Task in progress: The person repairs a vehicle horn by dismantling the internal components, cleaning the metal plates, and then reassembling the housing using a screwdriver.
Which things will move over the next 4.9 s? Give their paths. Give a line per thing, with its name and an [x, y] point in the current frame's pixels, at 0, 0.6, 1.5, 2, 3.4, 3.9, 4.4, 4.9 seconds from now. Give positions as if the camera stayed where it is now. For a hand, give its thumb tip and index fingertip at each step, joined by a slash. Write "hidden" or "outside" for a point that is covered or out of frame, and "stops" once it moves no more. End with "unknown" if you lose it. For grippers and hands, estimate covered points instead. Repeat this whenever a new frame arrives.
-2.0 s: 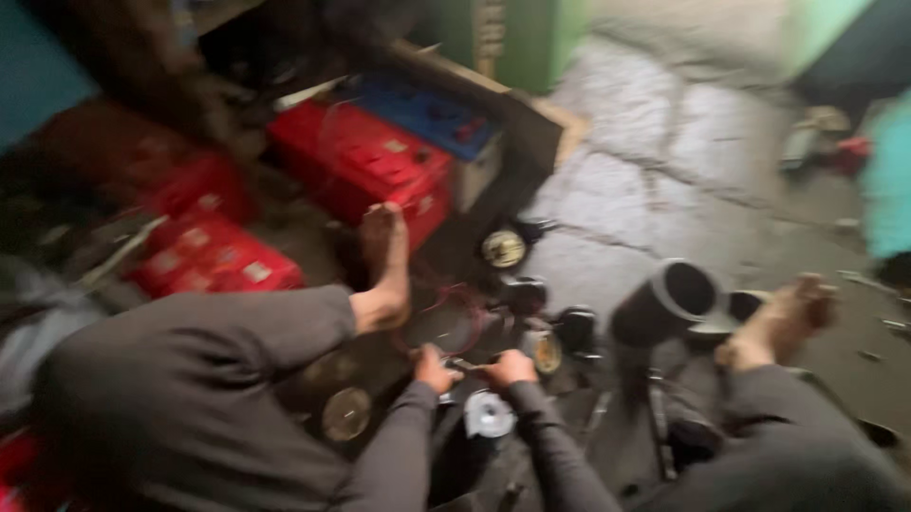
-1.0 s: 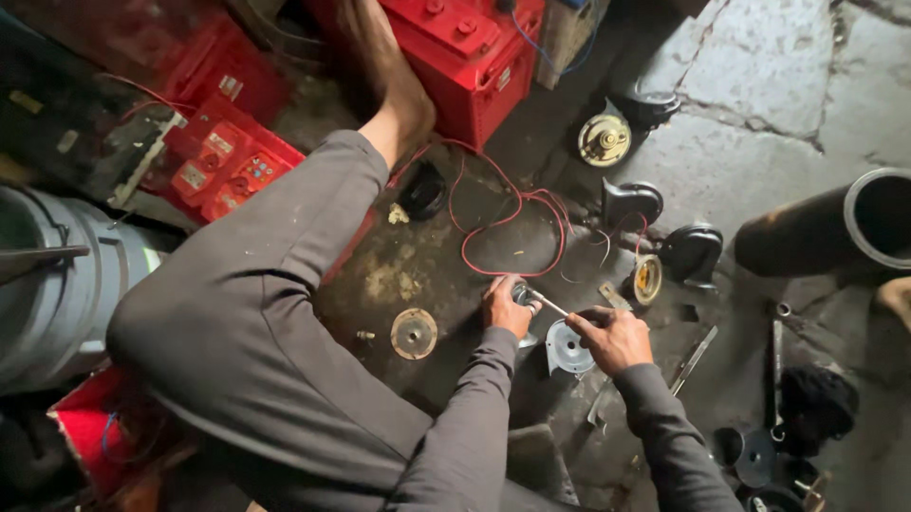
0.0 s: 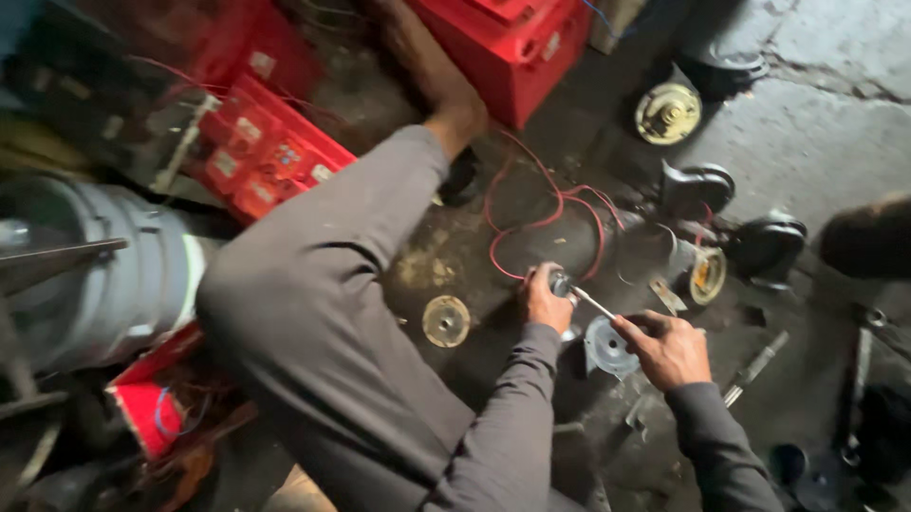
black snail horn housing: [562, 296] [565, 303] [561, 326] stops
left hand: [578, 292]/[552, 272] [580, 303]/[555, 277] [572, 323]/[548, 294] [570, 329]/[557, 303] [571, 329]/[553, 304] [570, 329]/[553, 301] [572, 327]/[550, 298] [568, 330]/[546, 300]
right hand: [618, 323]/[622, 321] [625, 327]/[628, 325] [616, 331]/[618, 328] [617, 331]/[622, 331] [626, 310]/[635, 291] [640, 306]/[643, 307] [630, 319]/[630, 305] [636, 312]/[642, 313]

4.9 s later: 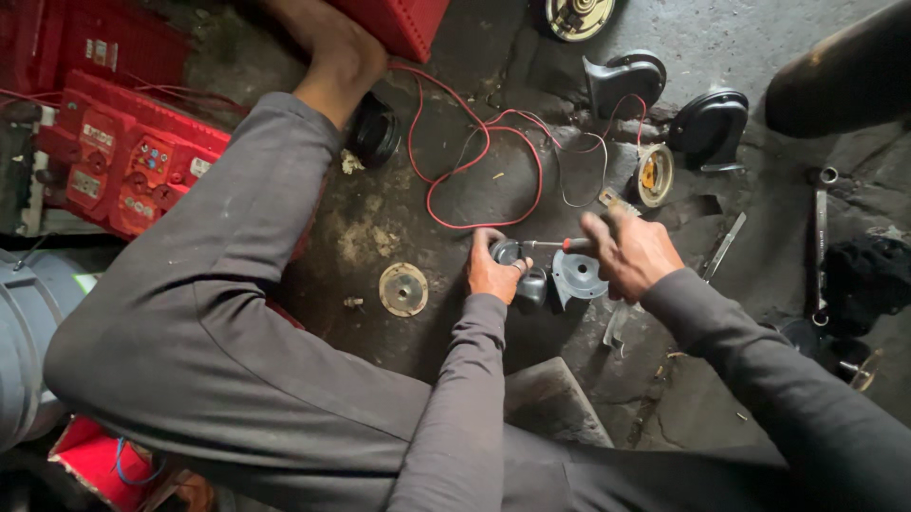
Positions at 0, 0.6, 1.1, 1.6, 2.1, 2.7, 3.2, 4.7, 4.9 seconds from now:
screwdriver with red and black handle: [569, 243] [568, 239] [580, 267] [570, 259] [559, 257] [562, 254] [554, 253] [565, 255] [571, 248]
black snail horn housing: [518, 267] [519, 267] [511, 266] [507, 263] [512, 261] [514, 262] [513, 260] [513, 253] [511, 236]
left hand: [527, 262]/[497, 236] [530, 263]/[511, 235] [523, 259]/[503, 243] [518, 257]/[494, 244] [519, 255]/[494, 245] [523, 255]/[497, 244] [521, 255]/[497, 244] [525, 241]/[504, 237] [523, 242]/[505, 229]
right hand: [584, 233]/[592, 231] [566, 244]/[570, 223] [589, 253]/[587, 255] [576, 247]/[578, 254] [560, 259]/[571, 261] [561, 252]/[570, 262] [573, 272]/[565, 267] [579, 276]/[579, 260] [579, 268]/[574, 248]

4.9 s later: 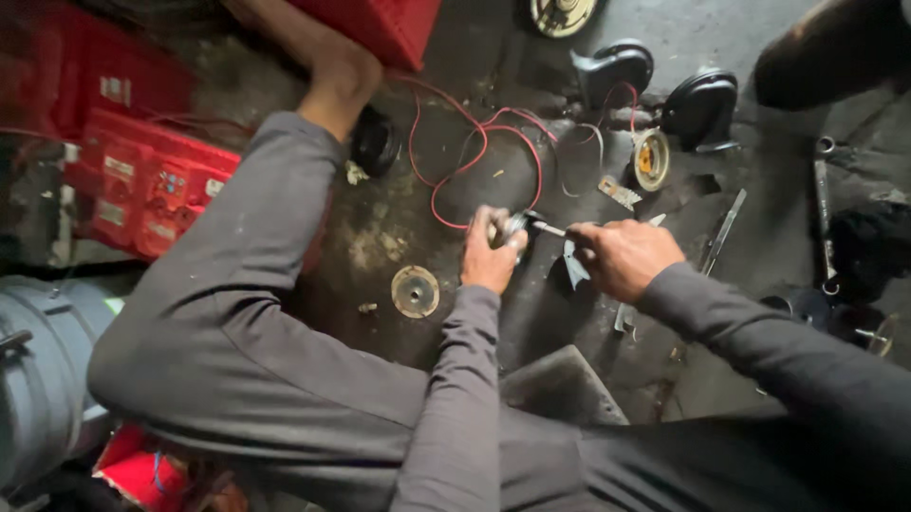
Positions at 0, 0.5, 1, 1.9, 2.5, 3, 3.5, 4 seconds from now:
screwdriver with red and black handle: [569, 236] [559, 252] [544, 244] [540, 243] [600, 212] [581, 223] [608, 193] [594, 191]
black snail horn housing: [510, 229] [503, 239] [504, 241] [508, 243] [456, 211] [356, 224] stops
left hand: [523, 234]/[503, 223] [517, 241]/[495, 227] [518, 246]/[498, 229] [522, 243]/[500, 230] [447, 194]/[436, 189] [374, 201]/[366, 203] [517, 253]/[519, 228] [520, 245]/[524, 220]
right hand: [578, 255]/[573, 236] [562, 264]/[557, 243] [568, 270]/[549, 241] [572, 273]/[544, 236] [600, 230]/[600, 204] [578, 239]/[577, 215] [606, 205]/[611, 178] [593, 205]/[599, 178]

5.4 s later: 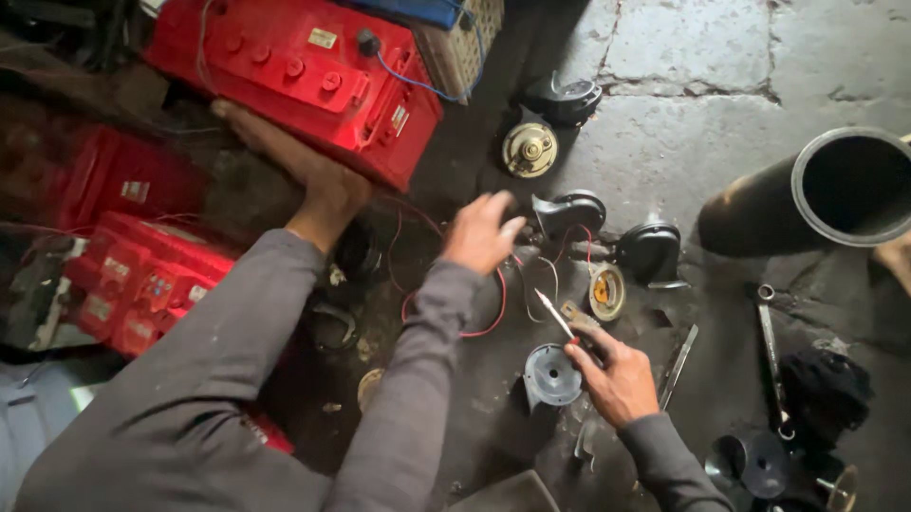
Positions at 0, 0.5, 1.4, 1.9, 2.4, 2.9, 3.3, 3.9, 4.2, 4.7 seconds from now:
screwdriver with red and black handle: [571, 337] [567, 328] [562, 345] [536, 375] [515, 388] [512, 391] [503, 373] [500, 375] [513, 374] [499, 364]
black snail horn housing: [569, 215] [569, 188] [502, 248] [480, 351] [477, 365] [474, 364] [475, 366] [472, 367] [475, 364] [478, 360]
left hand: [521, 221]/[508, 198] [555, 217]/[557, 178] [493, 263]/[486, 231] [484, 356]/[482, 318] [495, 365]/[487, 342] [493, 361]/[485, 342] [496, 366]/[483, 346] [490, 363]/[472, 335] [492, 360]/[473, 334] [496, 357]/[480, 332]
right hand: [570, 350]/[574, 327] [565, 340]/[566, 319] [560, 356]/[562, 334] [541, 394]/[536, 366] [517, 400]/[516, 379] [523, 396]/[511, 387] [512, 395]/[517, 377] [508, 399]/[506, 370] [529, 378]/[531, 371] [516, 371]/[521, 353]

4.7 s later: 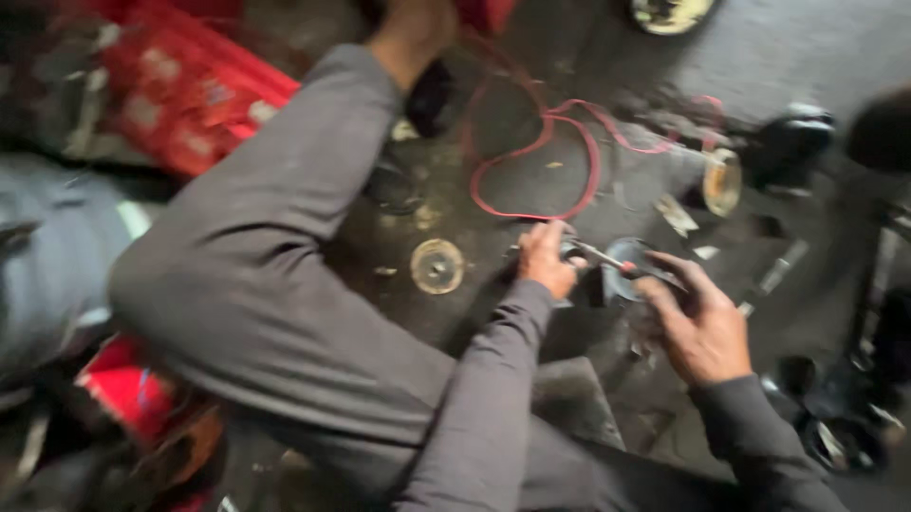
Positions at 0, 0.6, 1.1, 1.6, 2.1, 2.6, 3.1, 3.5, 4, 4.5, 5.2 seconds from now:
screwdriver with red and black handle: [626, 267] [626, 264] [627, 266] [631, 270] [632, 270] [631, 278] [615, 268] [608, 265] [610, 264] [605, 264] [610, 273]
black snail horn housing: [567, 262] [569, 250] [565, 259] [564, 262] [567, 261] [553, 288] [555, 264] [557, 264] [558, 265] [560, 266] [556, 276]
left hand: [580, 261]/[568, 233] [582, 253]/[570, 226] [583, 259]/[569, 230] [582, 258]/[566, 223] [582, 259]/[569, 229] [568, 272]/[562, 233] [563, 256]/[541, 233] [572, 257]/[549, 237] [571, 251]/[545, 236] [565, 253]/[546, 234] [573, 261]/[552, 243]
right hand: [652, 278]/[652, 260] [648, 269]/[643, 264] [647, 275]/[642, 269] [646, 281]/[646, 273] [646, 282]/[648, 273] [647, 285]/[652, 275] [628, 282]/[634, 273] [626, 273]/[628, 263] [628, 281]/[621, 260] [638, 295]/[619, 262] [627, 260]/[630, 247]

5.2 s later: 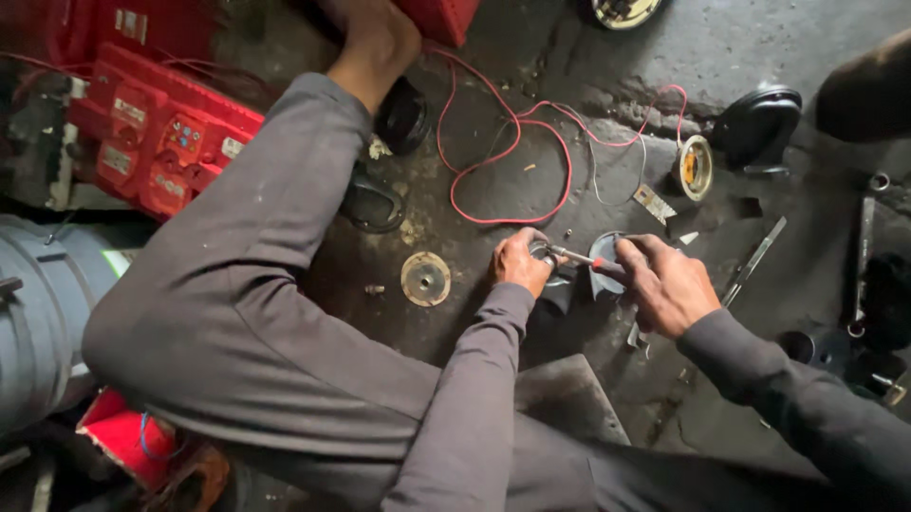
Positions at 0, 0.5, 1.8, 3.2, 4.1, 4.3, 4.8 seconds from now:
screwdriver with red and black handle: [596, 263] [596, 256] [596, 253] [612, 266] [596, 284] [592, 276] [582, 292]
left hand: [564, 254]/[541, 238] [563, 252]/[541, 237] [565, 253]/[540, 225] [548, 277]/[543, 250] [561, 279]/[556, 250] stops
right hand: [612, 250]/[615, 236] [617, 256]/[617, 242] [607, 257]/[616, 246] [620, 275]/[635, 270] [593, 295]/[615, 302] [597, 271]/[620, 291] [581, 313]/[602, 310]

